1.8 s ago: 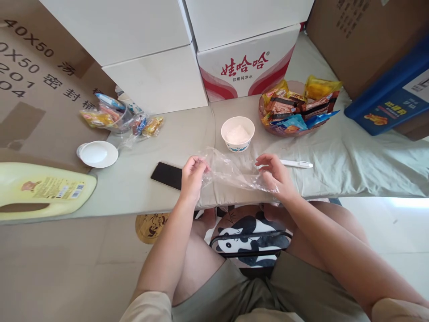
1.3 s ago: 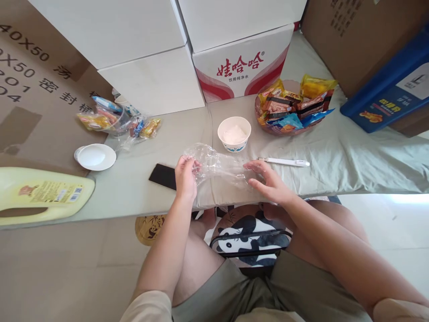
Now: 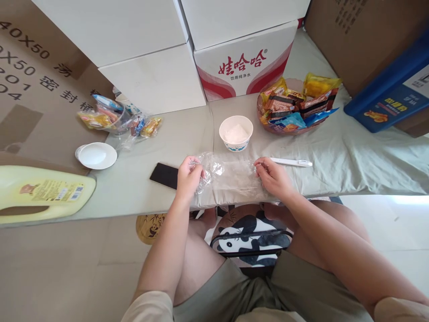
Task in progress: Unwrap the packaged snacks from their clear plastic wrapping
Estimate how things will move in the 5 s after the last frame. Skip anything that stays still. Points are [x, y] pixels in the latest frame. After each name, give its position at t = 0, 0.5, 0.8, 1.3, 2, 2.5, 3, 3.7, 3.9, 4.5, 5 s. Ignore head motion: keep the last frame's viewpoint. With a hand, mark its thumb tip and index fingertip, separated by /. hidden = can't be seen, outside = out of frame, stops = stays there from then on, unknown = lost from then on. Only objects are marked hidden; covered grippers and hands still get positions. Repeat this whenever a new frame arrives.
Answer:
clear plastic wrap: [228, 177] [230, 178] [228, 177] [238, 197] [246, 184] [240, 184] [241, 186] [242, 177] [238, 177] [241, 182] [242, 175]
left hand: [201, 169]/[199, 164] [202, 162]/[201, 162] [209, 168]/[209, 157] [221, 173]/[226, 162] [239, 171]/[239, 166] [228, 166]/[218, 156] [233, 168]/[225, 159] [236, 173]/[236, 162] [231, 169]/[229, 160] [233, 178]/[230, 174] [224, 163]/[223, 152]
right hand: [257, 166]/[254, 167] [265, 172]/[259, 168] [244, 190]/[236, 187] [246, 184]/[242, 179] [248, 174]/[249, 176] [246, 176]/[247, 178] [245, 177]/[247, 179] [254, 166]/[251, 172] [250, 176]/[249, 172] [267, 160]/[253, 160] [256, 171]/[255, 175]

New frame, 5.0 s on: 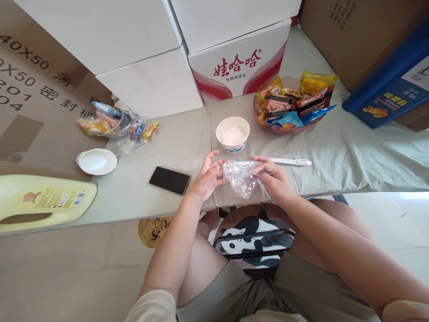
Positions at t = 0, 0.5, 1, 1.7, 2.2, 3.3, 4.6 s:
left hand: [220, 165]/[220, 154] [232, 172]/[234, 172] [233, 175]/[234, 172] [236, 176]/[236, 174] [235, 174]/[234, 174] [229, 171]/[227, 168] [222, 171]/[225, 171]
right hand: [254, 172]/[253, 177] [253, 177]/[244, 184] [245, 178]/[247, 163] [246, 174]/[254, 154] [247, 173]/[252, 156] [252, 169]/[251, 168] [260, 165]/[251, 173]

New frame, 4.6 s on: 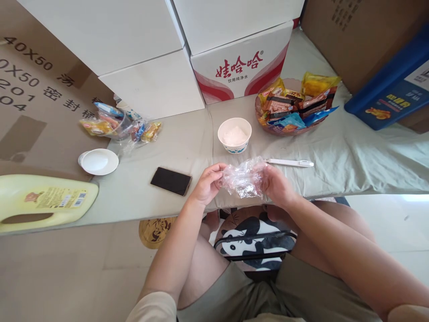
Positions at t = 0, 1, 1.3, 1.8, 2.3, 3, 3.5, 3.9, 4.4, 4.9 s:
clear plastic wrap: [244, 178] [242, 177] [248, 163] [224, 156] [236, 130] hidden hidden hidden hidden hidden
clear plastic wrap: [151, 131] [151, 131] [151, 131] [151, 131] [151, 131] [151, 131] [156, 131] [215, 151] [222, 160] [228, 157]
yellow snack packet: [152, 131] [152, 131] [152, 131] [152, 131] [152, 131] [152, 131] [157, 130] [212, 148] [217, 156] [222, 154]
white craft knife: [288, 163] [288, 163] [288, 163] [288, 163] [288, 163] [288, 163] [288, 163] [288, 163] [288, 163] [277, 162]
left hand: [224, 172]/[227, 172] [232, 180]/[225, 172] [226, 162]/[220, 159] [226, 153]/[221, 153] [233, 135]/[235, 130] [158, 120]/[152, 120] [163, 131]/[154, 124] [213, 153]/[217, 140] [218, 160]/[214, 149] [229, 167]/[220, 145]
right hand: [263, 166]/[253, 174] [253, 173]/[251, 159] [256, 171]/[257, 168] [251, 165]/[245, 162] [246, 173]/[243, 173] [246, 169]/[245, 173] [246, 167]/[244, 172] [249, 174]/[248, 179] [243, 176]/[241, 180] [281, 166]/[274, 161]

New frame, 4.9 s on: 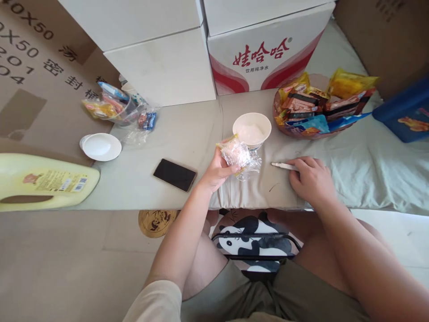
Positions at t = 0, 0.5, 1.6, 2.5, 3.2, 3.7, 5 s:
clear plastic wrap: [239, 157] [247, 162] [236, 159] [238, 162] [220, 154] [241, 167] [241, 163]
yellow snack packet: [233, 153] [242, 160] [231, 156] [234, 159] [216, 152] [238, 164] [238, 160]
white craft knife: [290, 166] [275, 173] [265, 175] [261, 177] [260, 175] [285, 162] [297, 166]
left hand: [241, 168]/[232, 142] [253, 178]/[237, 151] [242, 169]/[224, 147] [245, 174]/[230, 151] [224, 159]/[212, 149] [245, 177]/[223, 145] [242, 163]/[226, 157]
right hand: [294, 171]/[287, 165] [274, 176]/[266, 170] [267, 180]/[260, 174] [260, 181]/[254, 174] [259, 180]/[253, 175] [285, 165]/[280, 160] [259, 182]/[256, 176]

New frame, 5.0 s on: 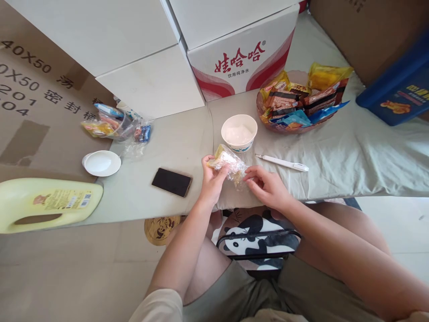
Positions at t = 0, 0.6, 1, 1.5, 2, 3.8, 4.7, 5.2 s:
clear plastic wrap: [229, 165] [234, 166] [234, 171] [240, 195] [239, 190] [218, 189] [226, 196] [224, 195]
yellow snack packet: [226, 162] [230, 163] [231, 165] [238, 174] [239, 173] [234, 179] [237, 179] [237, 176]
left hand: [229, 165]/[215, 160] [232, 171]/[218, 162] [234, 176]/[223, 161] [244, 177]/[239, 164] [246, 175]/[239, 162] unknown
right hand: [248, 181]/[246, 176] [250, 178]/[248, 170] [250, 177]/[248, 171] [243, 193]/[239, 173] [245, 189]/[240, 171] [245, 186]/[239, 178] [243, 188]/[245, 180] [256, 172]/[250, 171]

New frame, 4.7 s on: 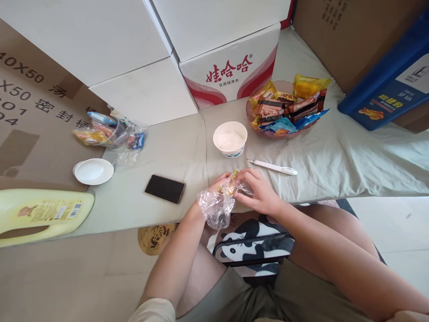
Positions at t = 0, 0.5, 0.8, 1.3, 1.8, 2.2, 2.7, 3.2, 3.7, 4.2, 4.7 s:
clear plastic wrap: [219, 202] [216, 202] [220, 195] [229, 175] [223, 165] [220, 161] [230, 175] [233, 181] [225, 180] [216, 183] [226, 180]
yellow snack packet: [229, 184] [228, 182] [229, 183] [227, 181] [228, 176] [230, 172] [225, 171] [234, 174] [243, 174] [257, 166] [249, 169]
left hand: [232, 178]/[233, 177] [226, 179]/[231, 173] [224, 183]/[231, 174] [228, 181]/[224, 167] [231, 181]/[223, 168] [235, 180]/[223, 166] [225, 173]/[222, 169] [234, 176]/[233, 180] [214, 165]/[221, 168] [210, 165]/[216, 171] [219, 168]/[217, 169]
right hand: [234, 193]/[236, 185] [246, 178]/[241, 176] [258, 161]/[258, 162] [239, 180]/[237, 172] [240, 179]/[241, 177] [247, 174]/[246, 176] [261, 171]/[258, 170] [238, 184]/[240, 165] [248, 179]/[241, 169] [264, 161]/[252, 173] [256, 168]/[246, 171]

